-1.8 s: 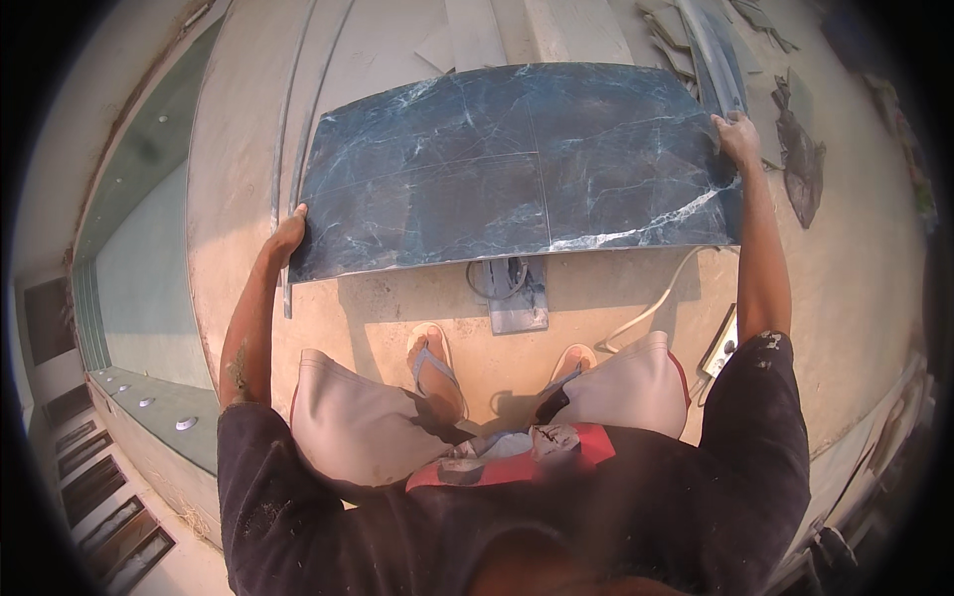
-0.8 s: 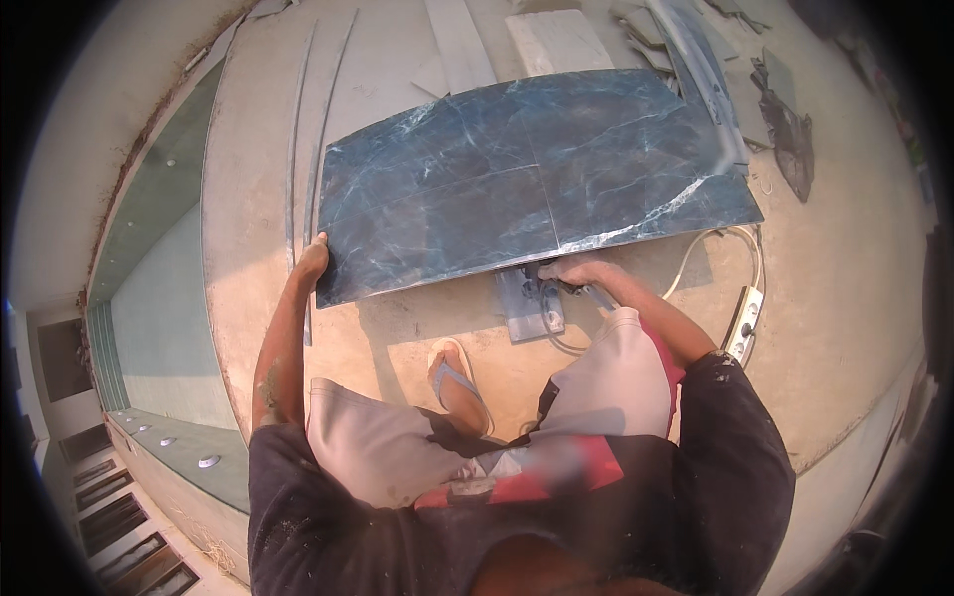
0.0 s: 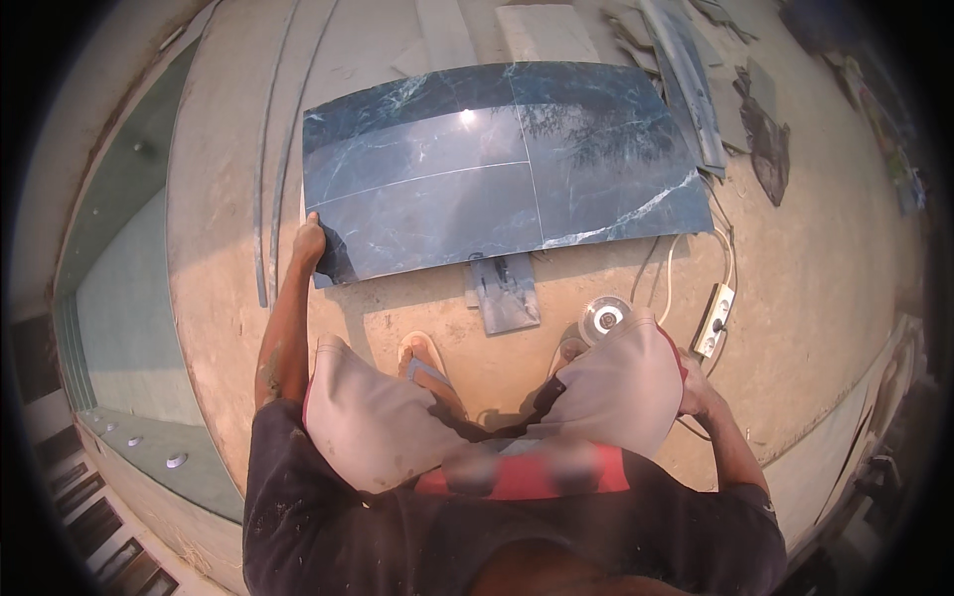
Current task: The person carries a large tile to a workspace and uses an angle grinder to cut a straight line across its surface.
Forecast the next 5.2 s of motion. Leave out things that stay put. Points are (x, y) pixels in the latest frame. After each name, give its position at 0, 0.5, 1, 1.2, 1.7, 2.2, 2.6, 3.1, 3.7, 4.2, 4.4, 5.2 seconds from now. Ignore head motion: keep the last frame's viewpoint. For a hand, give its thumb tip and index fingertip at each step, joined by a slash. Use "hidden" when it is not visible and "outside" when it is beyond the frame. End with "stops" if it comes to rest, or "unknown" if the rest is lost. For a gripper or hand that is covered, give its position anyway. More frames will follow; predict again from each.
teal corded angle grinder: (634, 340) (652, 331) (662, 270) (653, 207) (693, 178) (909, 393) hidden (709, 288) (603, 269) (597, 271) (593, 281) (590, 286)
left hand: (311, 210)/(315, 225) (320, 209)/(310, 235) (502, 236)/(469, 232) (642, 324)/(612, 287) (647, 350)/(656, 303) (606, 424)/(650, 370) (618, 397)/(641, 359) (639, 412)/(648, 355) (595, 359)/(582, 331) (592, 371)/(579, 332) (541, 331)/(544, 284) (452, 259)/(466, 200)
right hand: (650, 392)/(659, 364) (659, 399)/(676, 365) (658, 345)/(674, 308) (641, 285)/(661, 242) (698, 233)/(667, 184) (889, 423)/(906, 352) unknown

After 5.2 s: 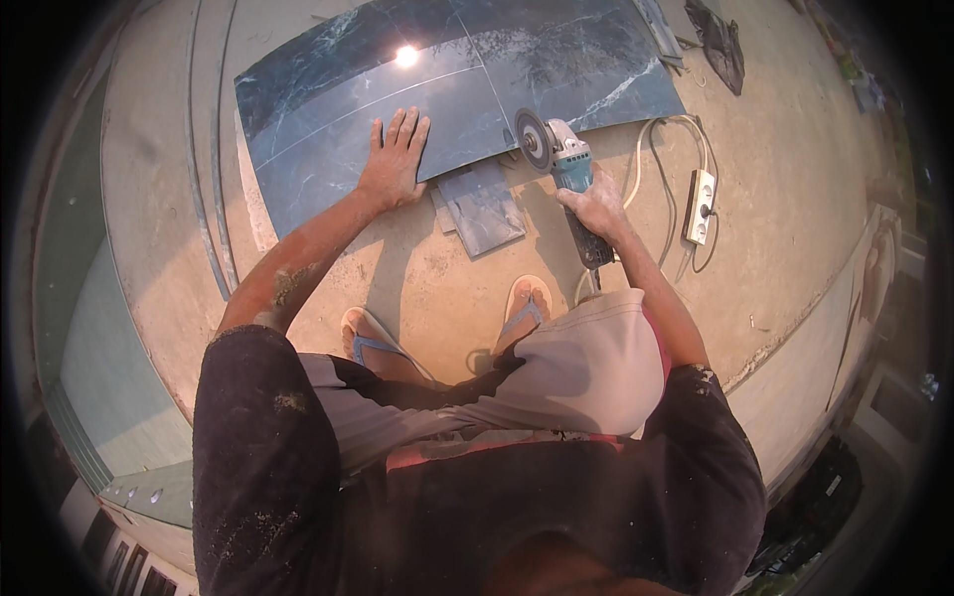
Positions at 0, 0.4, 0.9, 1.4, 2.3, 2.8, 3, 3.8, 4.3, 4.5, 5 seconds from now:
teal corded angle grinder: (572, 183) (571, 183) (570, 183) (567, 180) (563, 167) (560, 157) (558, 151) (551, 132) (545, 120) (544, 117) (538, 106)
right hand: (560, 193)/(578, 169) (558, 195)/(576, 170) (557, 196)/(576, 172) (554, 192)/(576, 169) (550, 179)/(570, 160) (546, 168)/(568, 149) (543, 162)/(565, 143) (535, 142)/(562, 124) (531, 130)/(557, 112) (530, 128)/(555, 111) (525, 117)/(552, 103)

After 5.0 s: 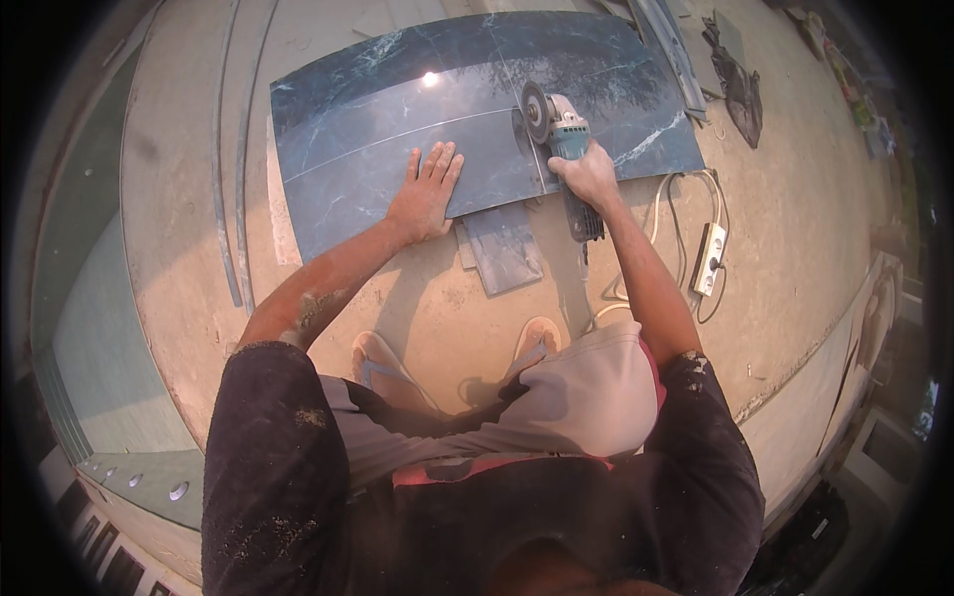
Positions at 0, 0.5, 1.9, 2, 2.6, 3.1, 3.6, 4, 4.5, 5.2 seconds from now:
teal corded angle grinder: (568, 152) (565, 143) (565, 149) (569, 153) (578, 189) (587, 214) (591, 230) (590, 235) (587, 219) (589, 229)
right hand: (556, 162)/(581, 149) (552, 151)/(577, 139) (552, 157)/(580, 142) (555, 162)/(583, 147) (566, 198)/(592, 180) (573, 225)/(592, 207) (578, 241)/(594, 220) (577, 248)/(595, 228) (575, 230)/(591, 215) (576, 241)/(597, 219)

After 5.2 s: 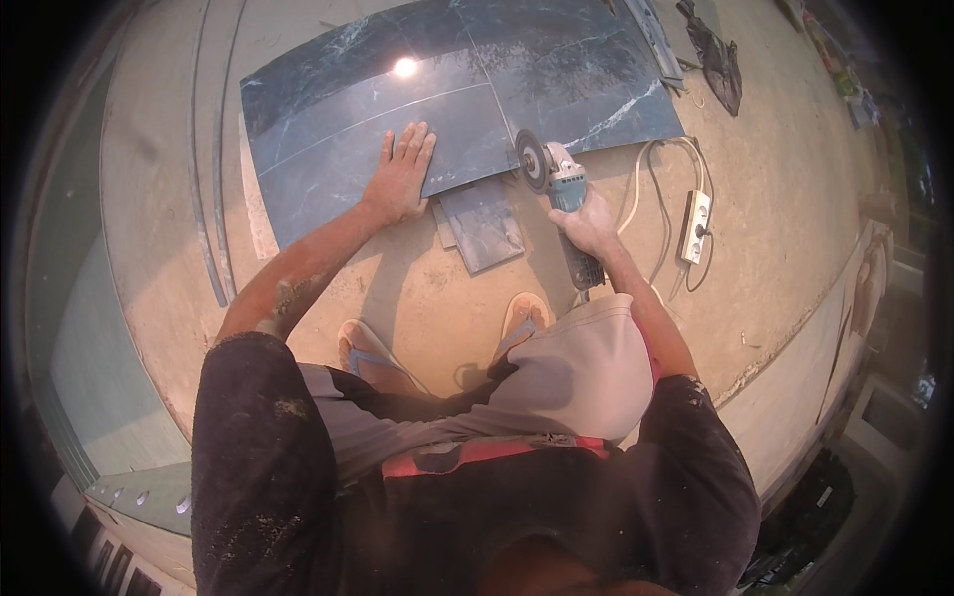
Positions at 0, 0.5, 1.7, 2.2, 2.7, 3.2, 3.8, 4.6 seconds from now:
teal corded angle grinder: (566, 200) (564, 205) (561, 190) (559, 176) (560, 182) (557, 179) (557, 172) (554, 162)
right hand: (553, 213)/(574, 190) (551, 216)/(570, 198) (549, 200)/(566, 184) (546, 187)/(566, 171) (547, 193)/(566, 177) (545, 190)/(565, 174) (543, 183)/(566, 164) (539, 172)/(564, 152)

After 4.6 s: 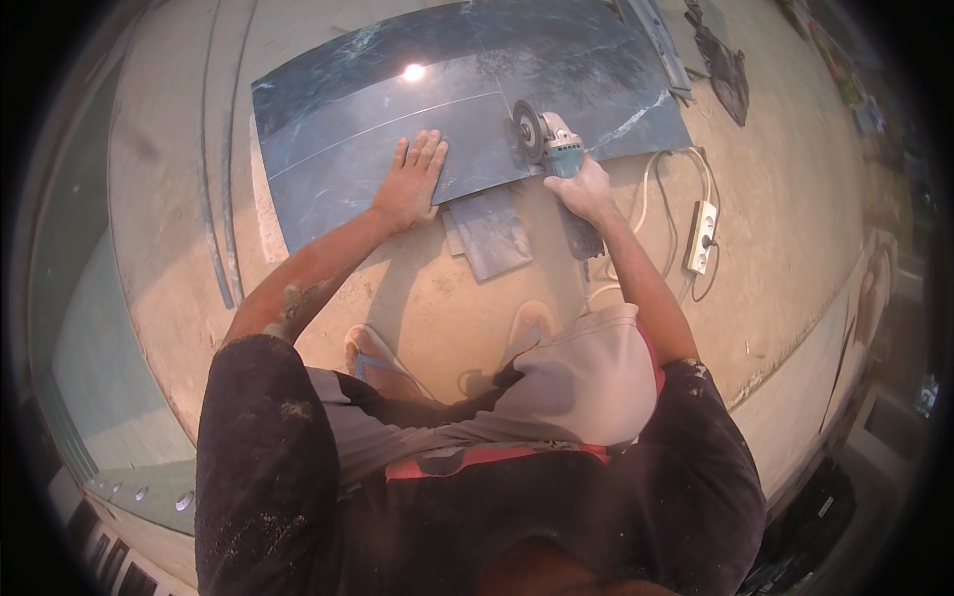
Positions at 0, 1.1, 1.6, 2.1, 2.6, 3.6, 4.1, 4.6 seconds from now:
teal corded angle grinder: (563, 171) (560, 165) (554, 145) (558, 152) (555, 158) (551, 144) (550, 140) (548, 135)
right hand: (549, 180)/(573, 161) (547, 176)/(568, 157) (542, 155)/(563, 140) (545, 163)/(565, 145) (544, 168)/(566, 153) (540, 154)/(561, 144) (538, 150)/(558, 139) (536, 146)/(556, 134)

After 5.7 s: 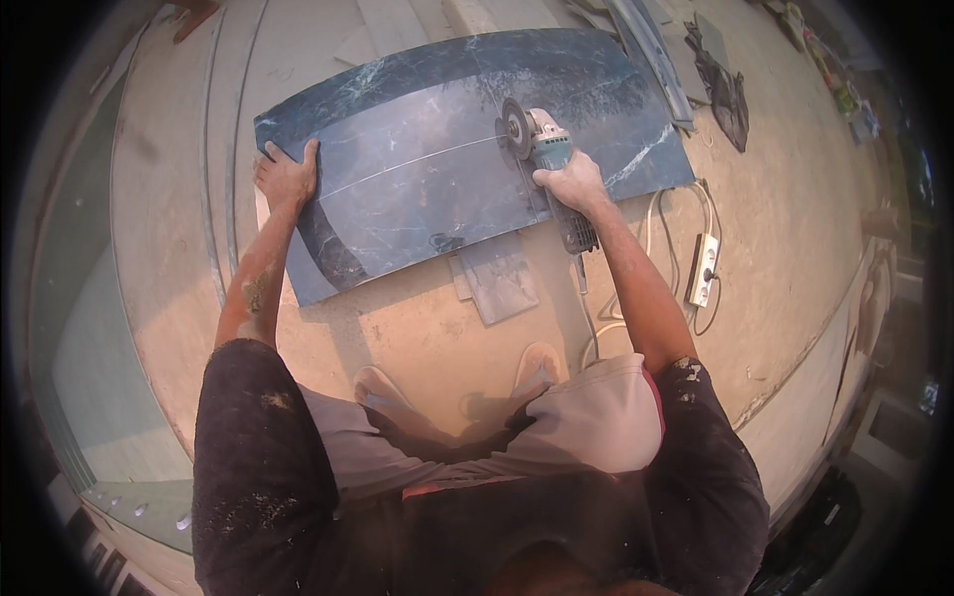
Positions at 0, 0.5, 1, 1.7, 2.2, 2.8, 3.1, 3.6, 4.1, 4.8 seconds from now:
teal corded angle grinder: (553, 164) (552, 157) (549, 147) (542, 134) (541, 126) (539, 119) (562, 127) (563, 124) (556, 139) (555, 153)
right hand: (541, 177)/(560, 163) (538, 170)/(559, 156) (537, 159)/(552, 145) (530, 144)/(550, 131) (527, 133)/(546, 123) (527, 125)/(545, 118) (550, 134)/(560, 130) (550, 132)/(557, 130) (545, 146)/(557, 141) (544, 161)/(561, 150)

